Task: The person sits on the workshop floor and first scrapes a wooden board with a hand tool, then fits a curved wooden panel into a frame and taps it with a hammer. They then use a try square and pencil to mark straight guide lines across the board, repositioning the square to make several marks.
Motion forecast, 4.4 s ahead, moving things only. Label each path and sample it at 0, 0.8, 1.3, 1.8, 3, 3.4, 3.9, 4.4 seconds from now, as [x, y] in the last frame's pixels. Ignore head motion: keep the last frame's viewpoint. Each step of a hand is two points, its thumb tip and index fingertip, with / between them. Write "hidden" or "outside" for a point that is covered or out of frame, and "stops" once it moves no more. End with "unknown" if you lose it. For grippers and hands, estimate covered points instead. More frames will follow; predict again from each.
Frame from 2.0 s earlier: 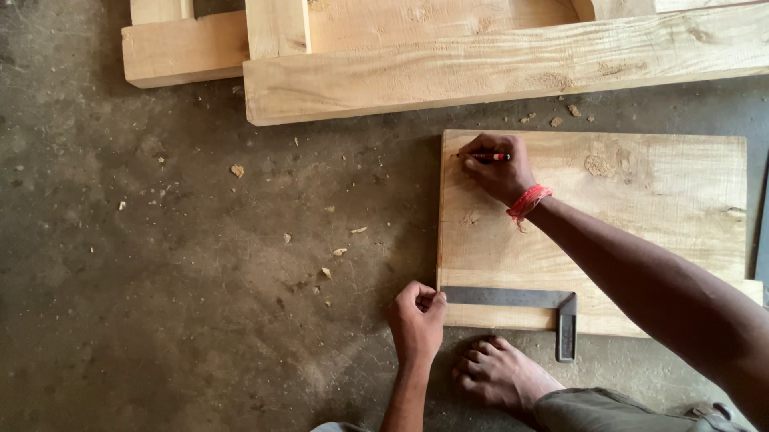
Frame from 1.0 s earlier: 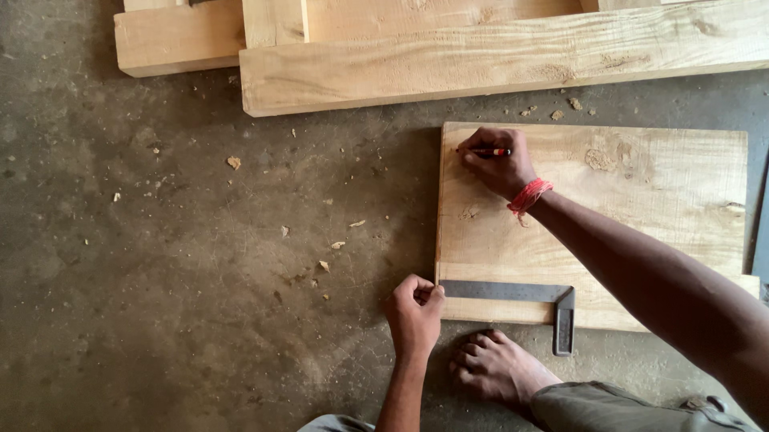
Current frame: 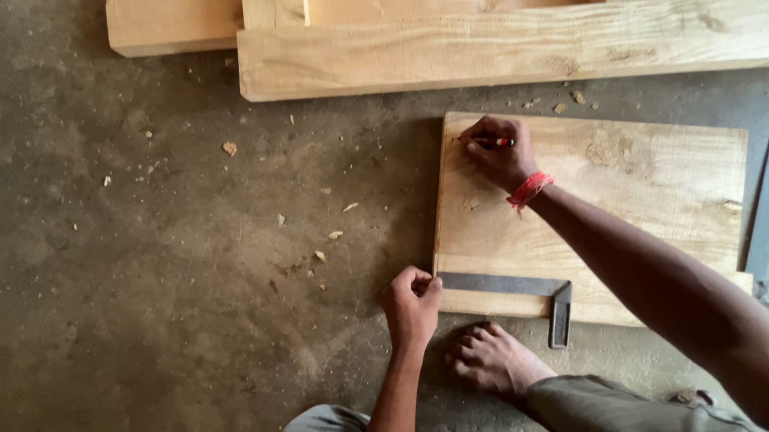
red and black pencil: [488, 142] [518, 217] [478, 272] [481, 273] [480, 270] [526, 282] hidden hidden
small steel try square with black handle: [526, 286] [526, 286] [526, 286] [526, 286] [526, 286] [526, 286] [603, 288] outside
left hand: [437, 278]/[430, 285] [440, 278]/[431, 284] [438, 275]/[430, 282] [438, 275]/[431, 283] [438, 275]/[431, 282] [437, 273]/[429, 280] [441, 274]/[420, 258] [433, 270]/[414, 256]
right hand: [467, 144]/[464, 141] [476, 217]/[471, 216] [459, 275]/[457, 270] [459, 276]/[457, 271] [458, 273]/[458, 269] [510, 286]/[505, 265] [571, 277]/[573, 257] [695, 233]/[705, 229]

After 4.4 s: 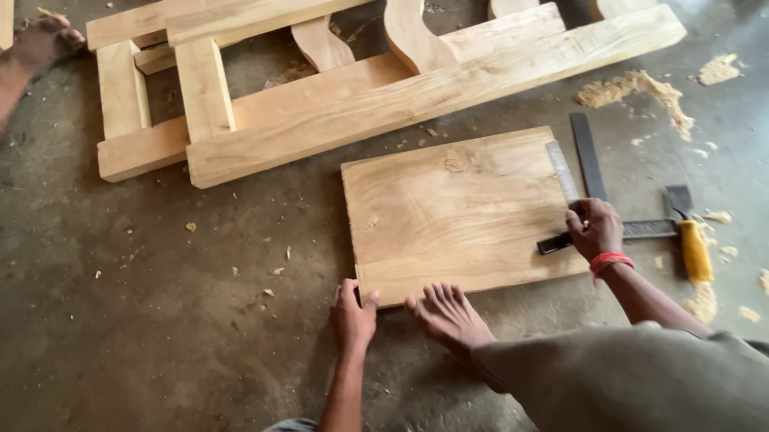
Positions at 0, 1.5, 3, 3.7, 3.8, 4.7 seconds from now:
red and black pencil: hidden [408, 196] [405, 218] [433, 203] [429, 199] [417, 214]
small steel try square with black handle: [570, 198] [363, 209] [355, 196] [347, 185] stops
wide wooden board with stepped corner: [463, 216] [487, 257] stops
left hand: [376, 294]/[357, 286] [404, 321]/[404, 302] [415, 315]/[407, 293] [402, 272]/[394, 248] stops
right hand: [566, 210]/[574, 205] [396, 202]/[388, 196] [399, 228]/[396, 225] [487, 336]/[470, 309] stops

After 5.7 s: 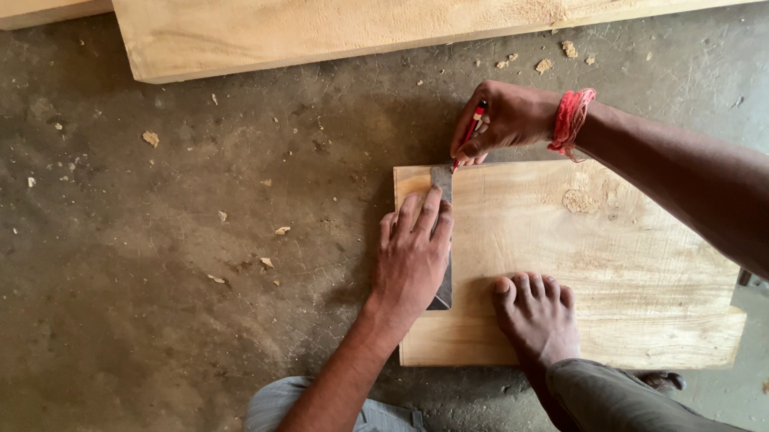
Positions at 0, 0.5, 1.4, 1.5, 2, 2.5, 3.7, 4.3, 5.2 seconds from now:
red and black pencil: [471, 132] [470, 131] [473, 131] [472, 131] [474, 130] [479, 130] [582, 254] [626, 267] hidden
small steel try square with black handle: [445, 271] [445, 272] [445, 273] [446, 274] [446, 272] [447, 273] [482, 219] [623, 241] [608, 242]
left hand: [445, 236]/[443, 205] [445, 235]/[444, 204] [446, 236]/[445, 205] [445, 236]/[444, 205] [446, 234]/[445, 205] [447, 235]/[445, 205] [505, 240]/[487, 241] [645, 184]/[651, 141] [625, 179]/[622, 159]
right hand: [522, 314]/[508, 278] [519, 316]/[507, 278] [519, 315]/[507, 276] [516, 313]/[508, 277] [521, 312]/[510, 278] [514, 313]/[508, 280] [565, 249]/[553, 225] [618, 270]/[637, 235] [585, 282]/[610, 238]

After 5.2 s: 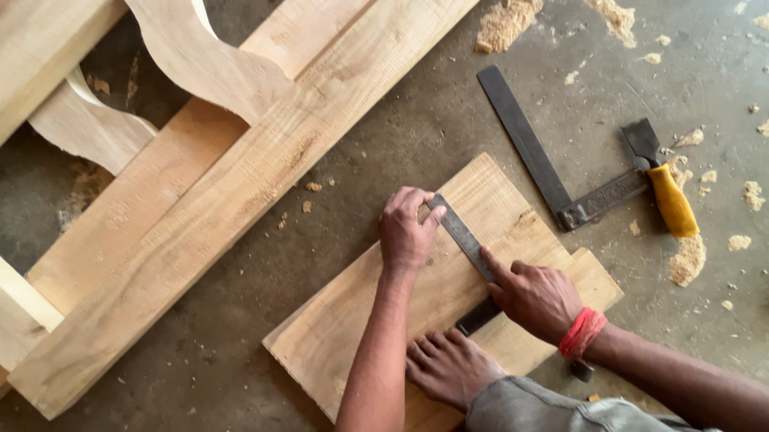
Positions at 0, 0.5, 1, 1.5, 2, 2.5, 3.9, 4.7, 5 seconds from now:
red and black pencil: hidden hidden [509, 192] [475, 219] [473, 217] [474, 217] [472, 216] [473, 216] [478, 213]
small steel try square with black handle: [476, 253] [479, 255] [483, 263] [488, 283] [485, 279] [485, 279] [484, 275] stops
right hand: [492, 290]/[482, 245] [494, 287]/[482, 246] [500, 189]/[478, 193] [456, 210]/[460, 208] [454, 208]/[457, 209] stops

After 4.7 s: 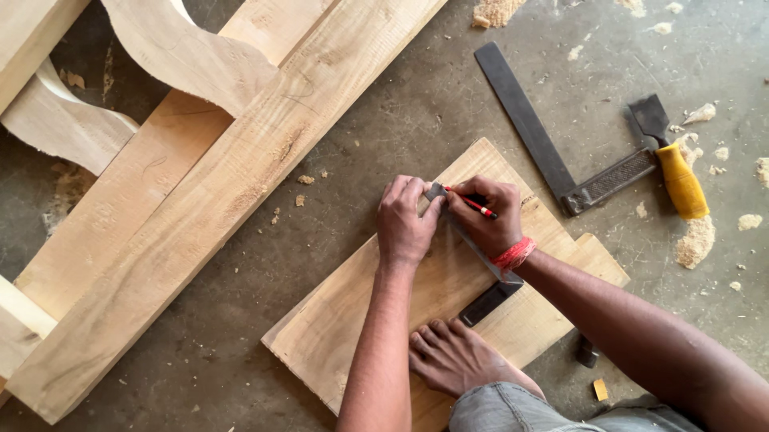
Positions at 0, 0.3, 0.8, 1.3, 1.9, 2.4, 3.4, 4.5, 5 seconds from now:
red and black pencil: [472, 203] [477, 200] [503, 206] [485, 219] hidden hidden hidden hidden hidden
small steel try square with black handle: [484, 262] [484, 260] [484, 246] [472, 204] [695, 254] [697, 267] stops
wide wooden board with stepped corner: [442, 295] [442, 295] [442, 295] [442, 295] [442, 295] [442, 291] [405, 286] [377, 290] [377, 290]
long wooden frame with curved crosspieces: [180, 55] [180, 55] [180, 55] [180, 55] [180, 55] [180, 55] [180, 55] [180, 55] [184, 22]
left hand: [441, 198]/[427, 191] [442, 197]/[427, 190] [444, 196]/[429, 188] [430, 204]/[414, 192] [344, 360]/[305, 359] [358, 334]/[325, 343] [322, 318]/[282, 331] [36, 369]/[62, 388] [52, 354]/[66, 351]
right hand: [452, 194]/[455, 194] [455, 191]/[457, 193] [478, 193]/[473, 188] [474, 228]/[476, 194] [437, 336]/[420, 319] [438, 318]/[404, 293] [460, 319]/[443, 292] [221, 51]/outside [201, 19]/[246, 14]

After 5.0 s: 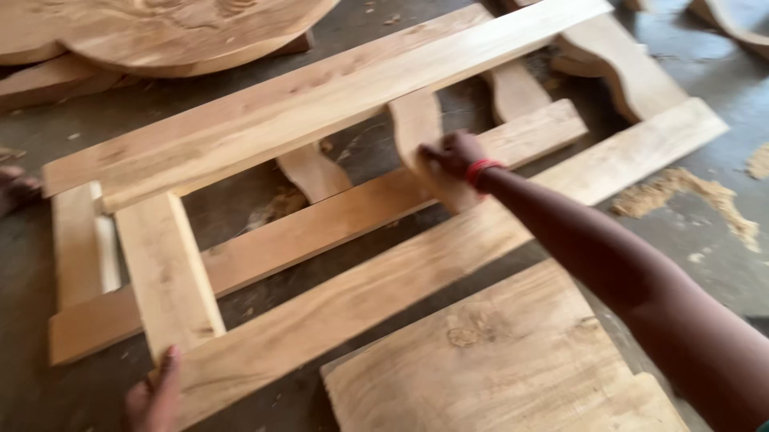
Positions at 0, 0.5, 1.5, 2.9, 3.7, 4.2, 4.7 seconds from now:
red and black pencil: hidden hidden hidden [675, 339] outside hidden hidden
long wooden frame with curved crosspieces: [423, 150] [468, 182] [616, 340] [619, 337] [619, 337] [619, 337] [614, 332]
large dark metal try square: [676, 344] [676, 344] [676, 344] [676, 344] [726, 301] [705, 317] hidden
left hand: [172, 331]/[171, 336] [231, 401]/[229, 409] outside unknown
right hand: [417, 150]/[441, 156] [457, 169]/[484, 194] [601, 307]/[633, 335] [636, 319]/[665, 339] [730, 258]/[755, 279] [710, 299]/[728, 293] [678, 333]/[673, 291]

